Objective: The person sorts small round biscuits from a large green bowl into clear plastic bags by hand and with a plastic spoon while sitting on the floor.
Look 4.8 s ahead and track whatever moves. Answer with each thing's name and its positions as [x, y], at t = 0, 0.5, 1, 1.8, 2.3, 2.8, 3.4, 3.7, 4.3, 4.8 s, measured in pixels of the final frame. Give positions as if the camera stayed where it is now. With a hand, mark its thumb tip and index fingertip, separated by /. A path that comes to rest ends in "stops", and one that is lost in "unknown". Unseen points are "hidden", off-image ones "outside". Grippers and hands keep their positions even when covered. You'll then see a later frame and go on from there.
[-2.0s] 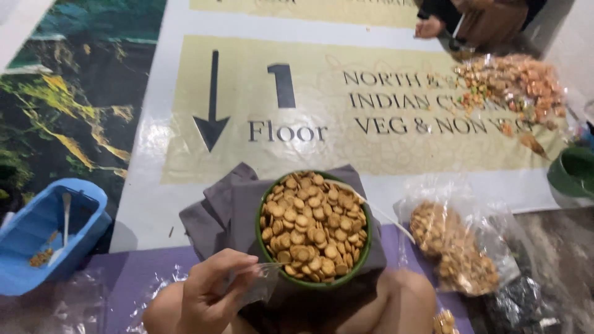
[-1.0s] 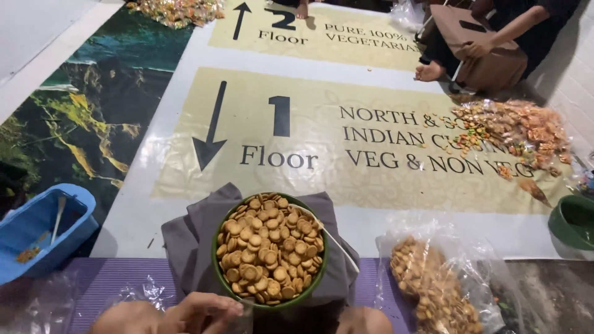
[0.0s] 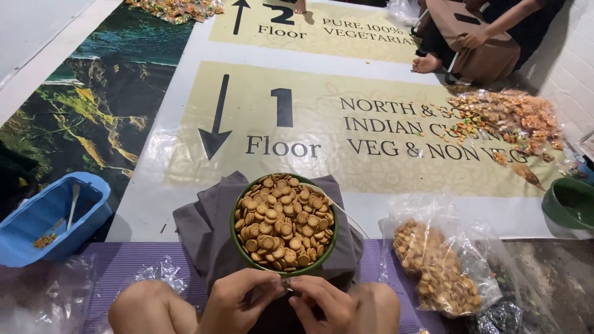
small clear plastic bag: [283, 289] [285, 299] [274, 270] [258, 227] [264, 223] [272, 212] [269, 210] [267, 208] stops
cream plastic spoon: [341, 212] [341, 212] [341, 212] [341, 212] [339, 209] [351, 198] stops
left hand: [279, 292]/[276, 282] [281, 299]/[287, 281] [275, 314]/[300, 274] [266, 250]/[268, 226] [272, 244]/[274, 217] [282, 234]/[283, 209] [278, 232]/[279, 207] [276, 230]/[276, 205] [276, 228]/[277, 203] [275, 226]/[276, 200]
right hand: [299, 293]/[300, 284] [299, 302]/[299, 292] [290, 314]/[280, 302] [346, 239]/[363, 208] [325, 203]/[320, 191] [350, 190]/[340, 190] [348, 185]/[336, 191] [352, 186]/[338, 193] [354, 187]/[340, 196] [356, 186]/[344, 194]

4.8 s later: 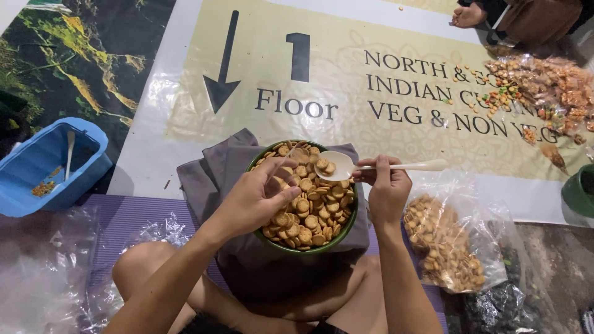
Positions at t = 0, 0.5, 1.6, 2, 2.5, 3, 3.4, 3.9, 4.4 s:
small clear plastic bag: [289, 170] [299, 170] [277, 164] [277, 165] [286, 169] [286, 169] [270, 170] [271, 172] [290, 186]
cream plastic spoon: [379, 167] [413, 157] [379, 165] [371, 166] [408, 158] [418, 168] [392, 178] [389, 181] [384, 162]
left hand: [296, 194]/[298, 165] [307, 197]/[308, 166] [286, 181]/[289, 154] [286, 183]/[289, 157] [294, 192]/[300, 164] [299, 194]/[305, 164] [281, 188]/[286, 158] [282, 196]/[287, 165] [306, 207]/[312, 169]
right hand: [387, 156]/[372, 164] [422, 142]/[408, 155] [382, 150]/[362, 165] [380, 153]/[366, 163] [422, 143]/[402, 156] [426, 151]/[404, 162] [393, 162]/[376, 179] [401, 168]/[383, 178] [374, 143]/[360, 162]

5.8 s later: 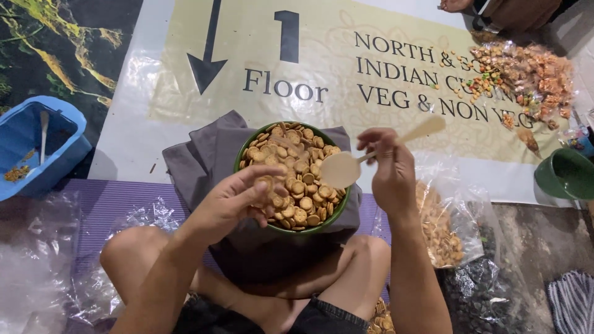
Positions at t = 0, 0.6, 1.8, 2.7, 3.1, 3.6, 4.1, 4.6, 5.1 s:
small clear plastic bag: [269, 178] [250, 179] [286, 196] [259, 185] [259, 188] [256, 190] [260, 193] [268, 197] [287, 208]
cream plastic spoon: [382, 149] [394, 201] [416, 198] [387, 207] [353, 241] [350, 238] [351, 234] [383, 224] [382, 213]
left hand: [264, 183]/[281, 168] [243, 183]/[258, 169] [280, 207]/[290, 188] [259, 200]/[262, 174] [257, 205]/[265, 179] [254, 210]/[262, 183] [259, 210]/[265, 185] [266, 215]/[271, 187] [287, 229]/[295, 198]
right hand: [387, 134]/[357, 139] [404, 186]/[383, 201] [433, 185]/[408, 195] [395, 189]/[380, 210] [358, 226]/[347, 234] [355, 228]/[344, 230] [367, 225]/[349, 233] [405, 214]/[382, 222] [380, 195]/[366, 207]

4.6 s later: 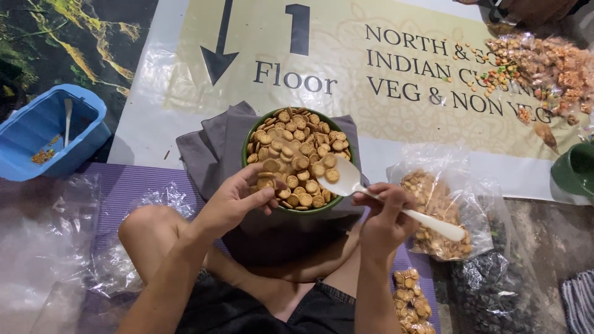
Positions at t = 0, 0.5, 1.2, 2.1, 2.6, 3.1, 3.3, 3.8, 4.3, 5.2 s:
small clear plastic bag: [273, 173] [291, 184] [279, 170] [190, 164] [196, 164] [191, 173] [191, 175] [202, 152] [254, 176] [281, 190]
cream plastic spoon: [385, 201] [381, 183] [418, 190] [362, 204] [360, 223] [364, 236] [369, 240] [447, 218] [399, 216] [411, 208]
green bowl of round biscuits: [298, 161] [298, 161] [298, 161] [295, 158] [297, 163] [297, 175] [297, 173] [303, 172] stops
gray cloth-covered stand: [281, 183] [281, 183] [281, 183] [279, 182] [285, 184] [285, 186] [284, 185] [291, 191] stops
left hand: [271, 190]/[277, 165] [290, 204]/[299, 175] [280, 189]/[283, 166] [206, 167]/[197, 162] [211, 171]/[208, 162] [207, 180]/[202, 170] [205, 181]/[201, 171] [217, 166]/[210, 149] [245, 189]/[247, 166] [271, 196]/[278, 174]
right hand: [407, 190]/[384, 199] [379, 165]/[366, 179] [457, 202]/[421, 186] [356, 198]/[356, 191] [360, 207]/[364, 202] [364, 218]/[365, 216] [370, 223]/[369, 212] [481, 201]/[430, 200] [410, 197]/[387, 213] [429, 187]/[399, 200]

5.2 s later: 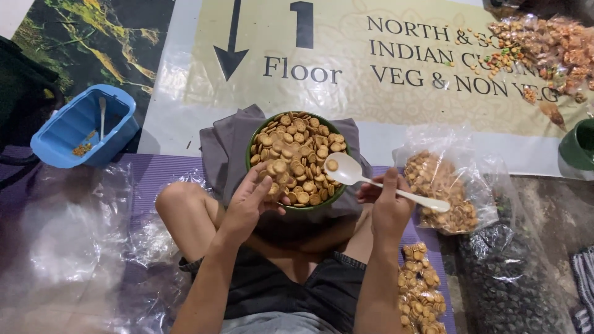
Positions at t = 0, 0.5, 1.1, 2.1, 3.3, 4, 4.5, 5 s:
small clear plastic bag: [276, 174] [292, 177] [283, 172] [287, 187] [273, 185] stops
cream plastic spoon: [384, 187] [364, 176] [397, 193] [380, 208] [366, 209] [361, 213] [358, 219] [356, 217]
left hand: [267, 179]/[274, 162] [285, 191]/[289, 165] [283, 184]/[289, 171] [296, 210]/[293, 171] [271, 189]/[280, 173] stops
right hand: [398, 169]/[375, 181] [356, 157]/[347, 169] [421, 194]/[378, 188] [403, 207]/[367, 203] [362, 191]/[351, 213] [359, 190]/[346, 214] [357, 200]/[343, 212] [358, 203]/[343, 210]

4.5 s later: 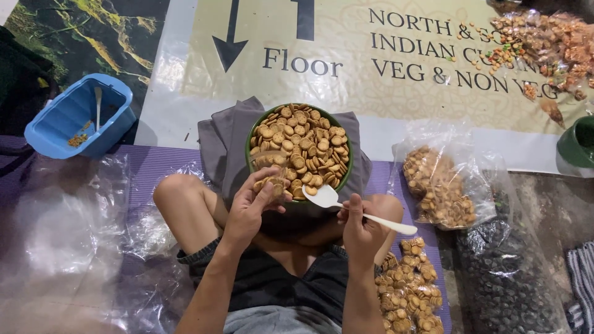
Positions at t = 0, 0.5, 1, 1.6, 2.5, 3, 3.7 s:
small clear plastic bag: [270, 180] [271, 180] [285, 189] [294, 196] [281, 187] [275, 187] [280, 192]
cream plastic spoon: [357, 213] [356, 212] [385, 197] [369, 196] [391, 195] [359, 202] [378, 201]
left hand: [268, 183]/[277, 169] [270, 185]/[276, 170] [294, 204]/[291, 177] [306, 212]/[303, 181] [290, 200]/[290, 173] [274, 190]/[280, 170] [296, 209]/[289, 175]
right hand: [356, 195]/[343, 207] [358, 197]/[343, 205] [392, 185]/[371, 193] [357, 178]/[349, 190] [398, 180]/[375, 191] [360, 184]/[345, 198] [383, 186]/[363, 194]

